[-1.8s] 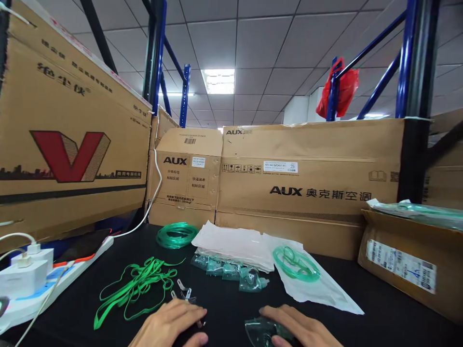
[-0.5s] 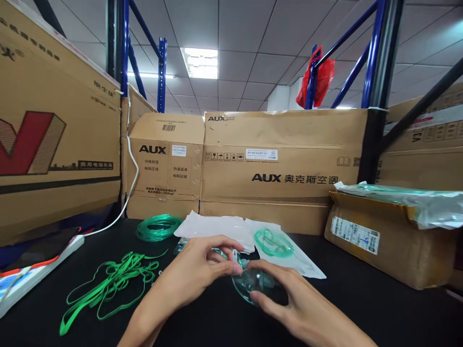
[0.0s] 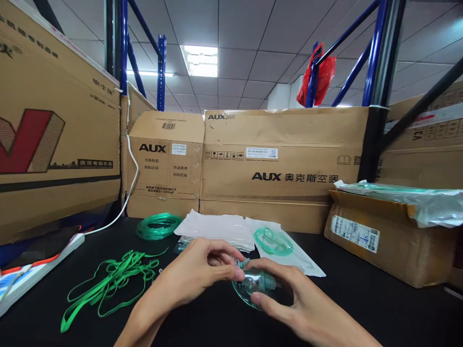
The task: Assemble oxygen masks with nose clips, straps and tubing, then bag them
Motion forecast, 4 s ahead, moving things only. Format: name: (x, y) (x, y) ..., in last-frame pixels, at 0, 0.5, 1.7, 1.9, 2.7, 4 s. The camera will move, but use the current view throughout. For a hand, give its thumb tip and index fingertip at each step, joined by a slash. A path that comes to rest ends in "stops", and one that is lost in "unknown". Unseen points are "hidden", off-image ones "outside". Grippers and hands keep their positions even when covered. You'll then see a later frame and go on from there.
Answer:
clear green oxygen mask: (252, 284) (252, 284) (256, 286) (262, 279) (268, 277) (265, 273)
metal nose clip: (241, 264) (242, 261) (259, 267) (263, 276) (270, 294) (261, 262)
left hand: (250, 274)/(248, 265) (250, 268)/(246, 265) (255, 254)/(254, 279) (260, 272)/(259, 279) (260, 289)/(269, 302) (261, 267)/(257, 273)
right hand: (251, 293)/(242, 270) (250, 292)/(242, 270) (263, 270)/(273, 284) (269, 269)/(277, 285) (279, 278)/(280, 300) (262, 264)/(264, 252)

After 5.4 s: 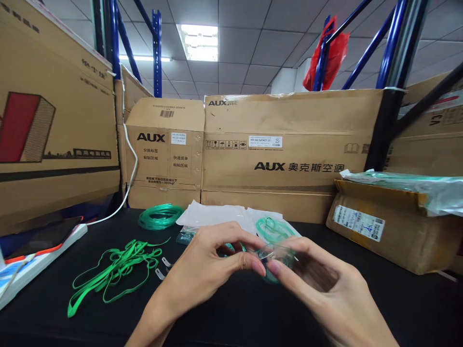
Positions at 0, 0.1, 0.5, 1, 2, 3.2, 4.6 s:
clear green oxygen mask: (277, 263) (276, 263) (277, 265) (274, 272) (269, 280) (267, 273) (268, 293)
metal nose clip: (268, 257) (268, 258) (271, 259) (280, 280) (271, 293) (266, 287) (270, 310)
left hand: (265, 259)/(272, 259) (265, 260)/(271, 261) (268, 260)/(274, 259) (276, 293)/(277, 280) (268, 291)/(267, 297) (261, 277)/(264, 285) (249, 274)/(262, 298)
right hand: (264, 256)/(273, 264) (265, 256)/(273, 266) (264, 262)/(273, 267) (276, 276)/(280, 281) (268, 282)/(273, 303) (264, 274)/(267, 273) (274, 276)/(274, 304)

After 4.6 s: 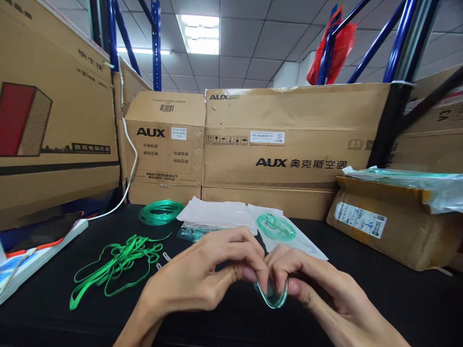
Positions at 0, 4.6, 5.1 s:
clear green oxygen mask: (272, 289) (288, 282) (288, 282)
metal nose clip: (273, 306) (277, 281) (277, 281)
green elastic strap: hidden (260, 298) (271, 304)
left hand: (252, 269)/(265, 294) (264, 330)/(268, 297) (265, 299)/(270, 304)

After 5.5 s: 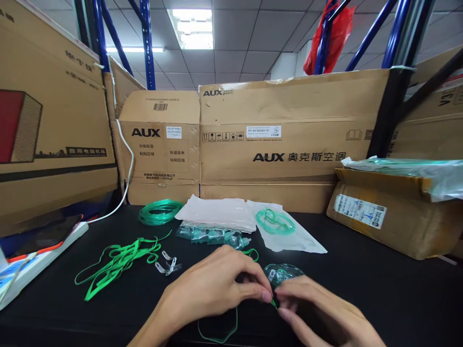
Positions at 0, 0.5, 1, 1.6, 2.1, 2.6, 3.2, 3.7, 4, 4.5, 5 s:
clear green oxygen mask: (283, 276) (274, 291) (266, 286) (265, 267) (266, 267) (268, 264) (262, 268) (264, 271) (263, 274) (257, 276) (254, 271)
metal nose clip: (272, 275) (251, 285) (254, 279) (264, 247) (265, 247) (267, 244) hidden hidden hidden hidden hidden
green elastic strap: (228, 328) (225, 312) (224, 307) (231, 305) (232, 307) (237, 313) (248, 311) (250, 314) (258, 308) (255, 303) (249, 296)
left hand: (271, 297)/(276, 299) (260, 274)/(258, 275) (248, 264)/(245, 268) (248, 260)/(247, 266) (249, 261)/(249, 268) (260, 267)/(258, 272) (259, 268)/(262, 279) (260, 270)/(269, 273) (260, 263)/(263, 274) (261, 265)/(258, 274) (259, 260)/(258, 270)

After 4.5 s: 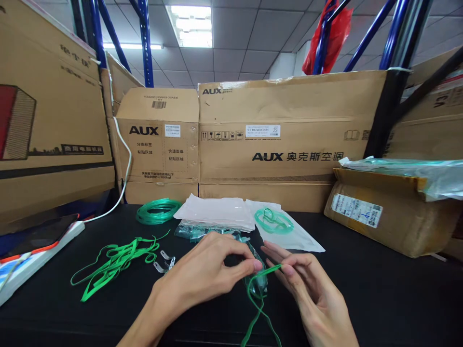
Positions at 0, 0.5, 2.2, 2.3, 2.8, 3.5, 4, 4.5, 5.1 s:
clear green oxygen mask: (257, 275) (255, 270) (264, 252) (266, 239) (255, 236) (252, 239) (252, 239) (255, 244) (269, 245)
green elastic strap: (255, 303) (249, 295) (261, 308) (225, 315) (228, 271) (231, 263) (231, 264) (231, 261) (239, 242)
left hand: (261, 264)/(258, 273) (259, 259)/(258, 269) (205, 262)/(225, 261) (203, 219)/(215, 218) (233, 215)/(236, 220) (235, 229)/(239, 229) (234, 230)/(240, 229) (239, 233)/(245, 234) (236, 237)/(238, 235)
right hand: (283, 259)/(281, 268) (283, 256)/(283, 257) (266, 258)/(258, 238) (267, 244)/(259, 227) (250, 243)/(249, 228) (255, 230)/(246, 220) (253, 232)/(246, 223) (260, 223)/(247, 229) (266, 227)/(264, 233)

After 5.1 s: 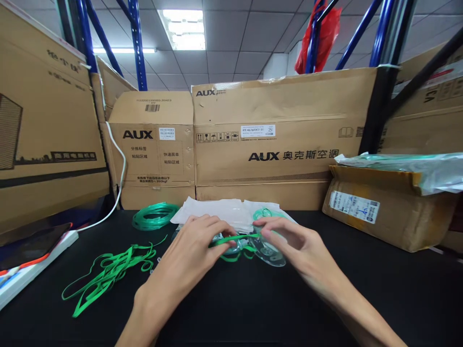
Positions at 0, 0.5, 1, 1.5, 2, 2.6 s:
clear green oxygen mask: (266, 249) (267, 250) (271, 259) (258, 249) (247, 245) (262, 254)
green elastic strap: (235, 246) (233, 249) (244, 253) (245, 251) (252, 237) (249, 256)
left hand: (232, 241)/(234, 239) (254, 253)/(249, 232) (260, 250)/(265, 242) (248, 247)/(260, 240) (241, 241)/(249, 234) (253, 253)/(262, 239)
right hand: (262, 229)/(261, 236) (259, 238)/(255, 244) (268, 245)/(262, 252) (279, 238)/(274, 244) (316, 223)/(311, 231) (254, 234)/(253, 222)

